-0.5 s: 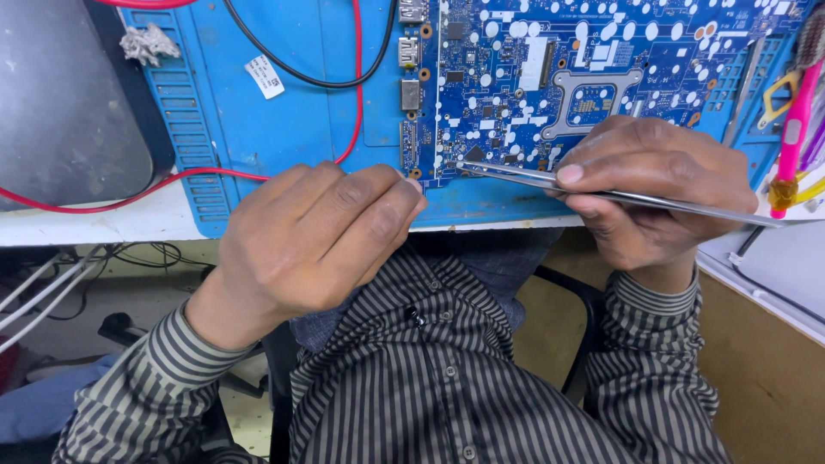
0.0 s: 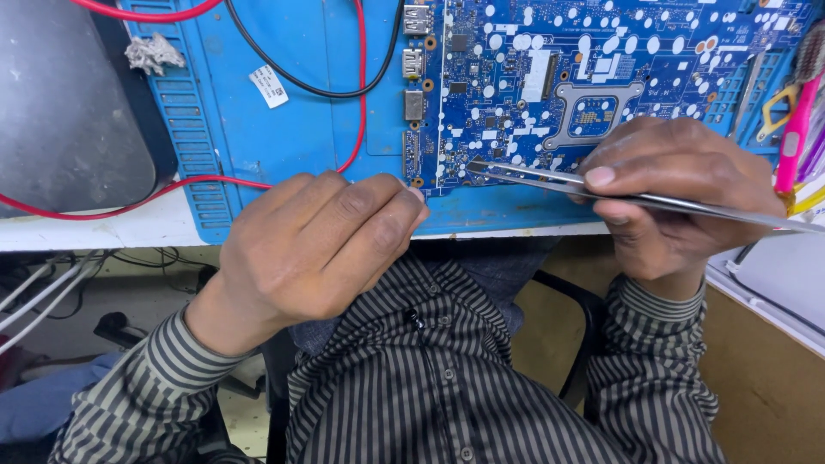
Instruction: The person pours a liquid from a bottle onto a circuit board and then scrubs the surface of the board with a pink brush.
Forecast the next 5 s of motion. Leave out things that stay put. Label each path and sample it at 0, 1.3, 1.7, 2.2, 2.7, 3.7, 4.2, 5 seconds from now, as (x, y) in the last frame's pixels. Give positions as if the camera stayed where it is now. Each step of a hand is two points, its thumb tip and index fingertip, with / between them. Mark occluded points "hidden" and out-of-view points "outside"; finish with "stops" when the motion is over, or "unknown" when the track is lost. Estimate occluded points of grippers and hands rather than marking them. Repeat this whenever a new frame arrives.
metal tweezers: (644, 200) (609, 83) (606, 84) (612, 130) (581, 156) (578, 155) (574, 166) (560, 182)
right hand: (601, 192)/(596, 167) (612, 105)/(576, 68) (603, 103)/(595, 49) (549, 175)/(484, 127) (536, 188)/(484, 154) (548, 172)/(520, 180) (562, 182)/(515, 193) (550, 179)/(492, 193)

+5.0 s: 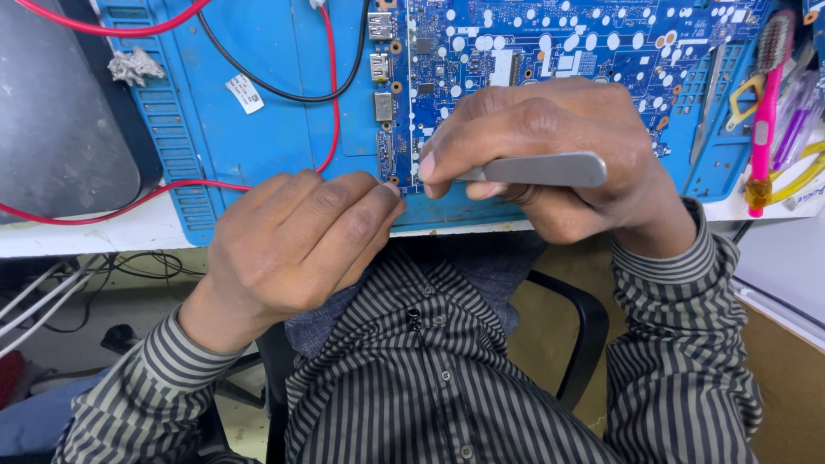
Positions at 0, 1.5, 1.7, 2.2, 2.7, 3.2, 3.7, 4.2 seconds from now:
metal tweezers: (522, 170) (534, 172) (534, 173) (523, 190) (515, 217) (544, 202) (607, 179) (599, 151)
right hand: (511, 167)/(459, 184) (509, 164)/(473, 190) (501, 161)/(458, 180) (511, 196)/(433, 185) (465, 212)/(425, 199) (492, 192)/(447, 186) (523, 196)/(506, 164) (533, 177)/(515, 138)

